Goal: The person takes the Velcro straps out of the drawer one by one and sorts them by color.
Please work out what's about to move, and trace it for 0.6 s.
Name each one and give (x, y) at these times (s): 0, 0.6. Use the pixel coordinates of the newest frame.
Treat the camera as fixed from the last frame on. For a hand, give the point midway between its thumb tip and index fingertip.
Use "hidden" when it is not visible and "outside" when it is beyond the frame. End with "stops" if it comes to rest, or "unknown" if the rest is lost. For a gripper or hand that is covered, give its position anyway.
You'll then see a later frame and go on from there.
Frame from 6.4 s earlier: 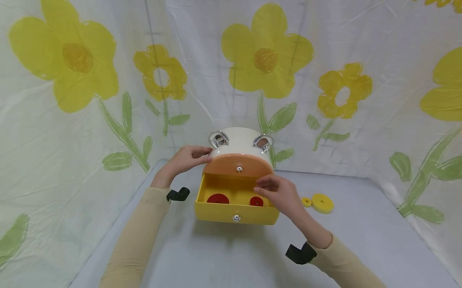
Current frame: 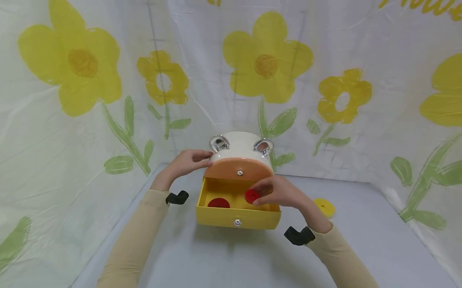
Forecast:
small red Velcro roll: (252, 196) (275, 193)
right hand: (248, 198) (272, 195)

